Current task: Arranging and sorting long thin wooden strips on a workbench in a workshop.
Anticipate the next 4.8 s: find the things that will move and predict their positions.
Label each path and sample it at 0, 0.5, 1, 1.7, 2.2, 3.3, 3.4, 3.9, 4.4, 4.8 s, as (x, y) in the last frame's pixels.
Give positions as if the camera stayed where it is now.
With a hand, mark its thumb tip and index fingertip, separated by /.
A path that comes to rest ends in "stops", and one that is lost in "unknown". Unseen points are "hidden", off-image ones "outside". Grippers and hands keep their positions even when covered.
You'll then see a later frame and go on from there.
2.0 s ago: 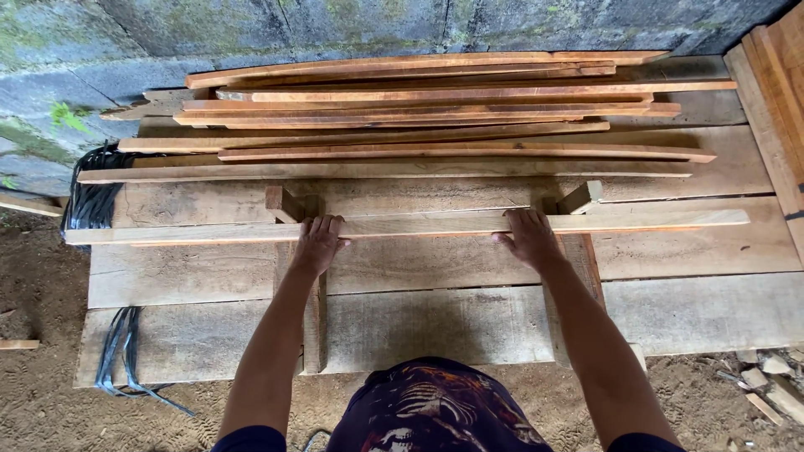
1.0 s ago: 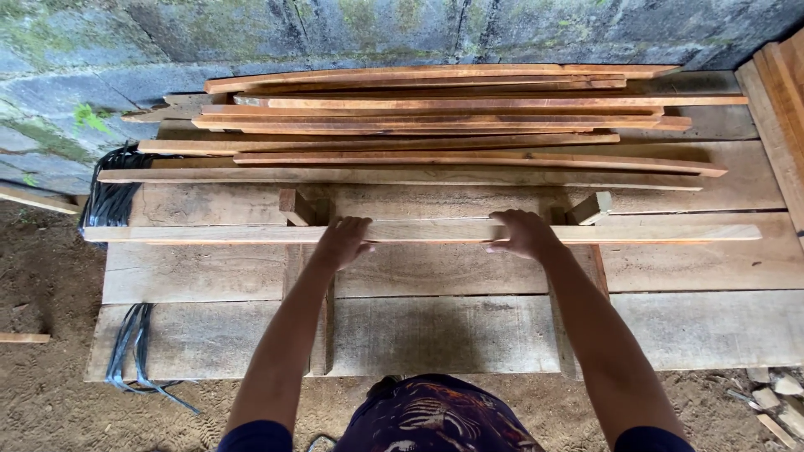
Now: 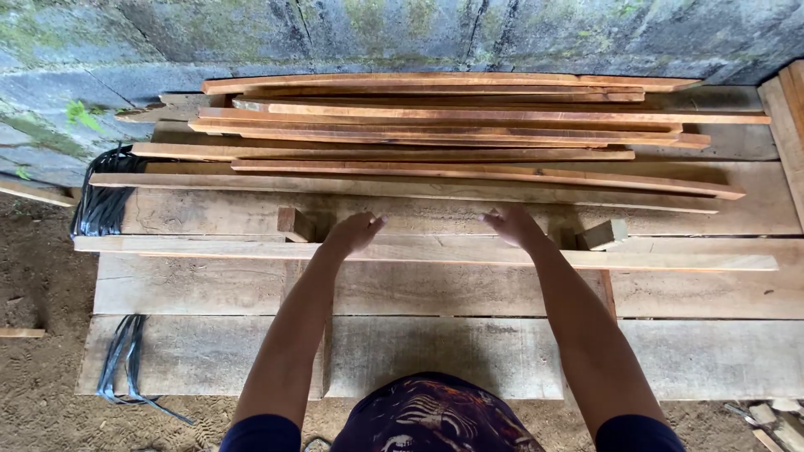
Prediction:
long pale pinkish wooden strip: (402, 188) (402, 179) (409, 184) (429, 163) (421, 213) (416, 266) (417, 263) (421, 251) (414, 264) (419, 252)
left hand: (383, 219)/(374, 228) (360, 200)/(357, 172) (359, 194)/(349, 177) (366, 182)/(351, 152) (365, 226)/(348, 200) (354, 272)/(350, 266) (354, 267)/(349, 261) (357, 267)/(351, 244) (353, 263)/(351, 258) (360, 249)/(357, 246)
right hand: (484, 223)/(490, 223) (472, 195)/(489, 185) (485, 197)/(490, 181) (536, 178)/(559, 149) (528, 221)/(550, 197) (513, 273)/(522, 268) (513, 269)/(521, 266) (519, 255)/(522, 256) (524, 271)/(525, 263) (523, 255)/(522, 248)

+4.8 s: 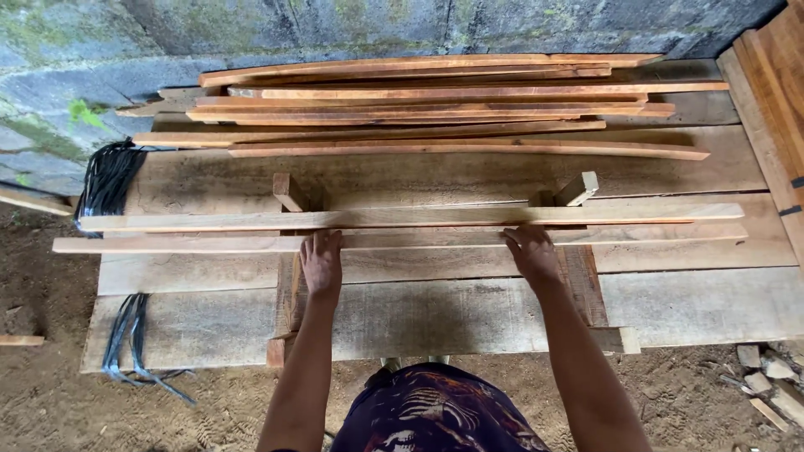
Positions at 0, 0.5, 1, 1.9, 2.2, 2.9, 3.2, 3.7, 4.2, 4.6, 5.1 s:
left hand: (345, 240)/(341, 238) (342, 245)/(338, 245) (346, 253)/(339, 237) (358, 253)/(342, 242) (346, 245)/(339, 243) (367, 252)/(355, 215) (367, 250)/(354, 217) (369, 220)/(361, 222) (372, 199)/(358, 211) (354, 151)/(348, 163) (339, 103)/(334, 81)
right hand: (505, 240)/(505, 233) (504, 249)/(508, 245) (500, 240)/(506, 235) (498, 255)/(507, 246) (507, 242)/(512, 243) (487, 247)/(490, 210) (486, 249)/(489, 213) (475, 226)/(490, 222) (472, 224)/(481, 209) (473, 158)/(478, 154) (478, 96)/(483, 76)

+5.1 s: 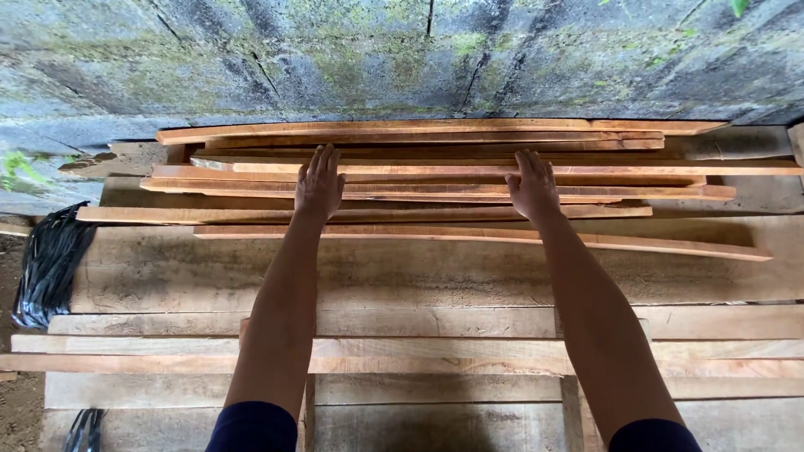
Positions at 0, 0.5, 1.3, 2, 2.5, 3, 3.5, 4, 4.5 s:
orange-brown wooden strip: (425, 188) (425, 188) (430, 203) (454, 241) (448, 330) (438, 352) (438, 354) (443, 350) (446, 344)
left hand: (342, 179)/(336, 153) (354, 179)/(346, 153) (349, 210)/(342, 188) (332, 235)/(322, 224) (350, 338)/(326, 316) (357, 360)/(338, 341) (354, 362)/(346, 344) (346, 356)/(348, 341) (364, 351)/(367, 331)
right hand: (509, 177)/(517, 153) (498, 176)/(515, 147) (495, 215)/(503, 198) (554, 254)/(559, 241) (544, 348)/(567, 325) (530, 370)/(546, 344) (524, 369)/(536, 354) (521, 364)/(528, 352) (521, 359)/(534, 338)

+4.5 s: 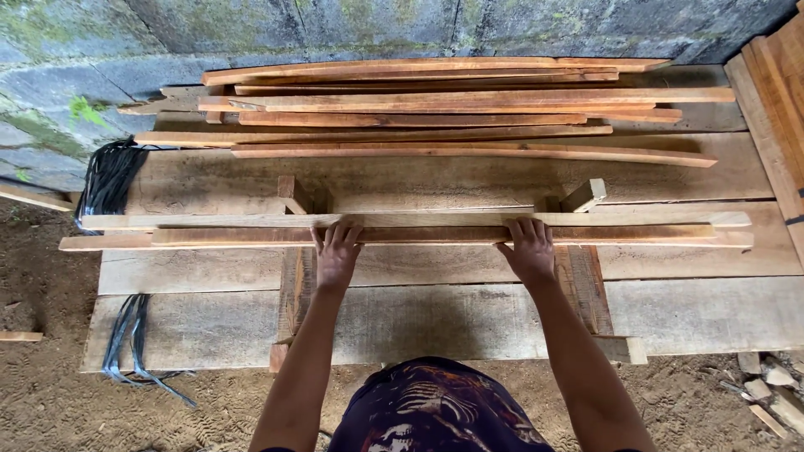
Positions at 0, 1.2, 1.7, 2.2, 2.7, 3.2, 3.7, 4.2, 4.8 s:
left hand: (361, 247)/(363, 225) (356, 252)/(361, 215) (359, 250)/(372, 222) (367, 248)/(352, 234) (364, 247)/(367, 219) (400, 248)/(401, 210) (396, 261)/(379, 226) (386, 209)/(372, 229) (355, 204)/(352, 223)
right hand: (498, 247)/(507, 223) (496, 249)/(502, 208) (486, 248)/(498, 229) (486, 249)/(501, 226) (489, 246)/(495, 224) (467, 249)/(480, 216) (476, 256)/(486, 226) (479, 215)/(500, 232) (482, 208)/(495, 227)

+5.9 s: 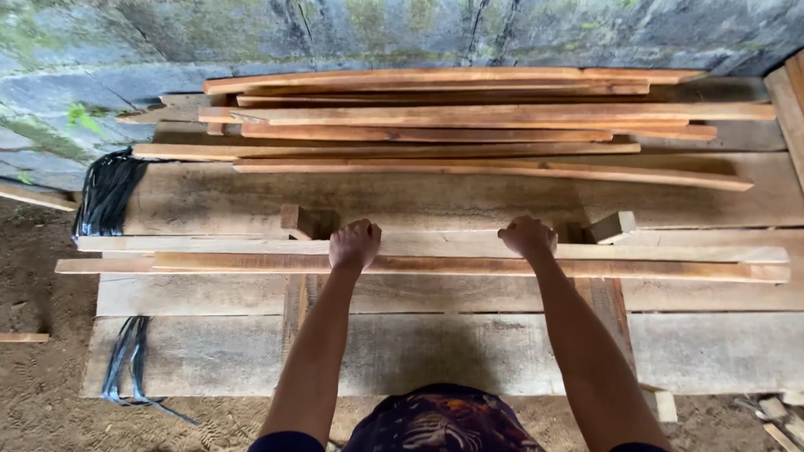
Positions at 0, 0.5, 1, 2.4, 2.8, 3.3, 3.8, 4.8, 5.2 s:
orange wooden strip: (445, 122) (445, 122) (445, 122) (440, 146) (445, 142) (446, 173) (458, 268) (449, 314) (444, 297)
left hand: (374, 229)/(367, 239) (369, 200)/(365, 200) (357, 169)/(347, 147) (354, 164)/(348, 148) (349, 156)/(341, 139) (376, 187)/(340, 163) (373, 281)/(352, 259) (370, 323)/(364, 309) (364, 305)/(357, 296)
right hand: (506, 234)/(507, 242) (503, 203)/(508, 201) (508, 158)/(513, 142) (486, 149)/(496, 133) (503, 150)/(513, 126) (522, 187)/(548, 158) (525, 273)/(552, 249) (526, 318)/(538, 309) (523, 302)/(531, 297)

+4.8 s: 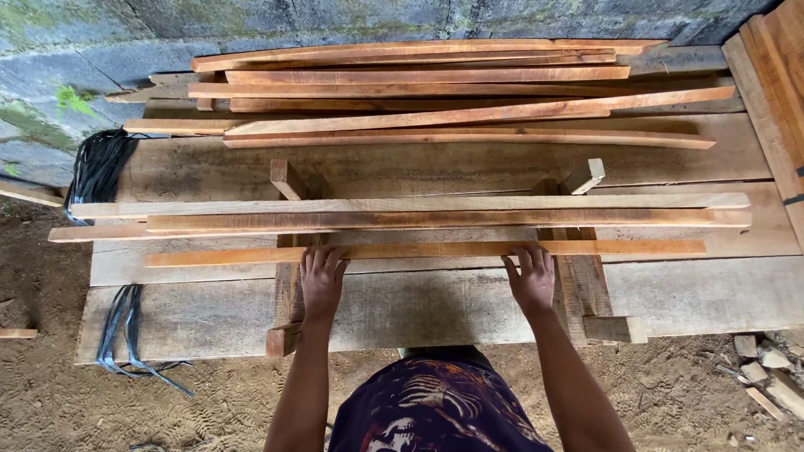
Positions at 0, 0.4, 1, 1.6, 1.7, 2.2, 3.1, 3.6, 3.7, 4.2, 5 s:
orange wooden strip: (427, 251) (423, 238) (431, 238) (432, 245) (428, 245) (431, 246) (427, 234) (425, 239) (426, 236) (417, 236) (425, 235)
left hand: (352, 261)/(346, 249) (346, 248)/(339, 239) (351, 251)/(344, 238) (351, 246)/(346, 237) (351, 245)/(344, 238) (351, 256)/(347, 244) (353, 245)/(346, 241) (357, 245)/(350, 242) (370, 245)/(365, 230) (399, 250)/(406, 206) (374, 233)/(358, 196)
right hand: (501, 256)/(511, 247) (498, 243)/(505, 238) (510, 238)/(511, 234) (510, 245)/(513, 237) (507, 245)/(512, 235) (507, 252)/(511, 242) (507, 245)/(513, 242) (508, 245)/(513, 234) (493, 247)/(502, 218) (472, 251)/(468, 195) (498, 232)/(514, 198)

